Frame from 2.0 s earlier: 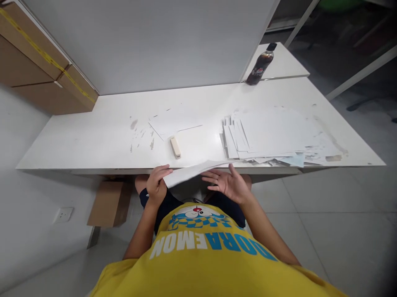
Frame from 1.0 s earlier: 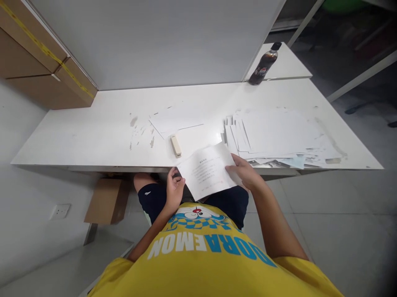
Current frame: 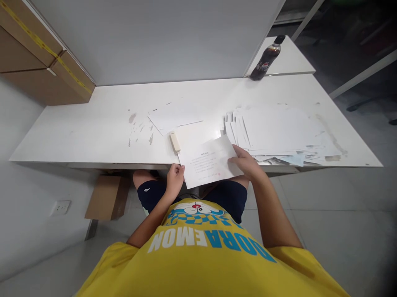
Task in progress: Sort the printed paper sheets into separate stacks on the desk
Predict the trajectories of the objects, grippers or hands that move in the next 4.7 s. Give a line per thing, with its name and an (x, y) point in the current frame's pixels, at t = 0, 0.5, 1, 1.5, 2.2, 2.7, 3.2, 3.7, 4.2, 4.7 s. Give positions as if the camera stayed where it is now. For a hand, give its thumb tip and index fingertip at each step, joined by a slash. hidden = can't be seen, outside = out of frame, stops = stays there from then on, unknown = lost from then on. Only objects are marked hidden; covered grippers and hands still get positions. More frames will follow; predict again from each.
paper sheets with title and red stamp: (208, 162) (208, 160) (205, 158) (204, 161) (206, 160) (206, 161) (227, 150) (260, 133) stops
paper sheets with rectangular border: (175, 116) (175, 116) (175, 116) (175, 116) (175, 116) (175, 116) (175, 116) (177, 112) (156, 89) (201, 151)
left hand: (184, 165)/(181, 172) (179, 165)/(178, 167) (173, 154)/(178, 148) (171, 153)/(178, 150) (171, 152)/(178, 149) (170, 155)/(178, 151) (164, 139)/(172, 136) (170, 125)/(165, 116) (147, 118)/(144, 115) (174, 149)/(174, 150)
right hand: (230, 160)/(222, 145) (229, 158)/(221, 145) (226, 157)/(219, 142) (226, 160)/(219, 144) (227, 160)/(221, 145) (227, 160)/(222, 145) (253, 149)/(246, 139) (281, 133)/(290, 120) (225, 157)/(223, 149) (207, 158)/(204, 148)

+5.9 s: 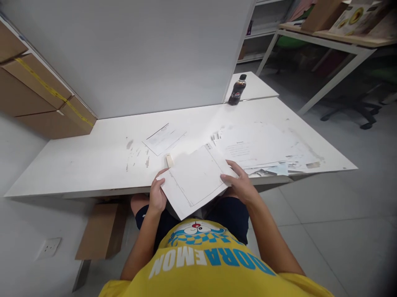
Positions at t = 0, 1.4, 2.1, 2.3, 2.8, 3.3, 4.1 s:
paper sheets with rectangular border: (195, 179) (192, 167) (192, 189) (195, 187) (200, 185) (200, 180) (200, 181)
left hand: (166, 177)/(165, 172) (167, 178)/(170, 177) (168, 190)/(166, 189) (168, 187)/(167, 183) (174, 185)/(173, 174) (171, 180)/(171, 171) (169, 181)/(175, 171)
right hand: (220, 173)/(221, 162) (212, 171)/(212, 170) (217, 192)/(213, 186) (221, 190)/(217, 183) (225, 188)/(221, 182) (226, 183)/(220, 176) (228, 181)/(222, 177)

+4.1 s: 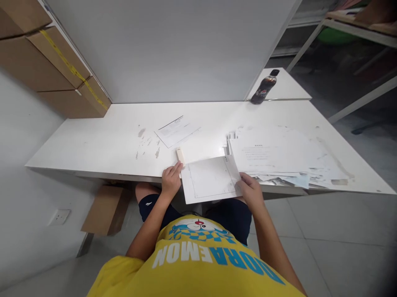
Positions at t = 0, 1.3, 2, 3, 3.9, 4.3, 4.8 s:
paper sheets with rectangular border: (210, 179) (268, 147) stops
paper sheets with lines of text: (176, 131) (183, 136) (210, 143) (201, 150) (202, 171) (194, 158) (196, 164)
left hand: (177, 173)/(184, 165) (170, 147)/(174, 146) (174, 146)/(173, 136) (177, 149)/(174, 145) (173, 161)/(172, 160) (167, 156)/(153, 148) (170, 165)/(164, 158)
right hand: (239, 183)/(233, 178) (206, 166)/(202, 163) (217, 153)/(220, 152) (218, 156)/(213, 151) (221, 184)/(211, 178) (220, 166)/(219, 162) (217, 172)/(216, 170)

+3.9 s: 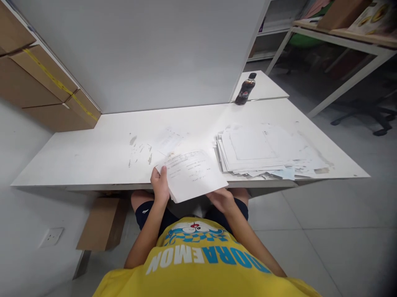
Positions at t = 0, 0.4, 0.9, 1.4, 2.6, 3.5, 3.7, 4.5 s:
paper sheets with lines of text: (193, 174) (185, 161) (188, 167) (193, 189) (244, 161) (253, 147) stops
paper sheets with printed table: (170, 140) (170, 140) (170, 140) (170, 140) (166, 140) (184, 176) (187, 168) (184, 169)
left hand: (166, 166)/(165, 166) (159, 163)/(145, 155) (163, 171)/(157, 164) (161, 187)/(158, 181) (169, 156)/(165, 146) (173, 190)/(178, 186) (153, 191)/(155, 179) (162, 179)/(156, 174)
right hand: (213, 185)/(204, 180) (211, 167)/(210, 164) (209, 173)/(208, 172) (215, 187)/(216, 175) (269, 164)/(278, 150) (209, 170)/(205, 164) (213, 174)/(211, 170) (207, 178)/(203, 173)

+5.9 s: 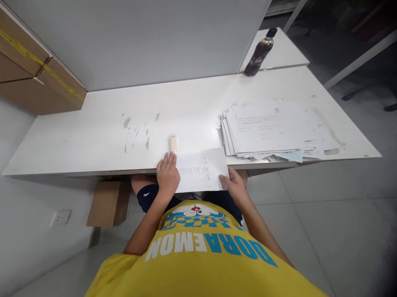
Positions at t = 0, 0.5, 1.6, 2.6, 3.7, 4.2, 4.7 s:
paper sheets with printed table: (200, 170) (263, 133) (189, 109) (152, 121) (220, 143) (221, 138) (225, 145)
large messy paper stack: (273, 134) (273, 134) (191, 113) (115, 114) stops
left hand: (172, 167)/(177, 154) (213, 160)/(210, 143) (167, 129)/(175, 114) (151, 138)/(159, 132) (209, 167)/(208, 147) (191, 140)/(186, 131) (198, 149)/(200, 144)
right hand: (220, 175)/(218, 167) (294, 139)/(300, 129) (212, 118)/(220, 111) (177, 119)/(173, 121) (239, 146)/(239, 138) (238, 142)/(244, 127) (238, 145)/(236, 146)

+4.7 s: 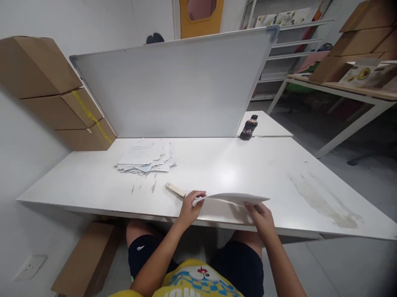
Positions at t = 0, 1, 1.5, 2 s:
paper sheets with printed table: (231, 200) (223, 194) (220, 194) (218, 194)
left hand: (204, 199)/(206, 195) (198, 203)/(192, 212) unknown

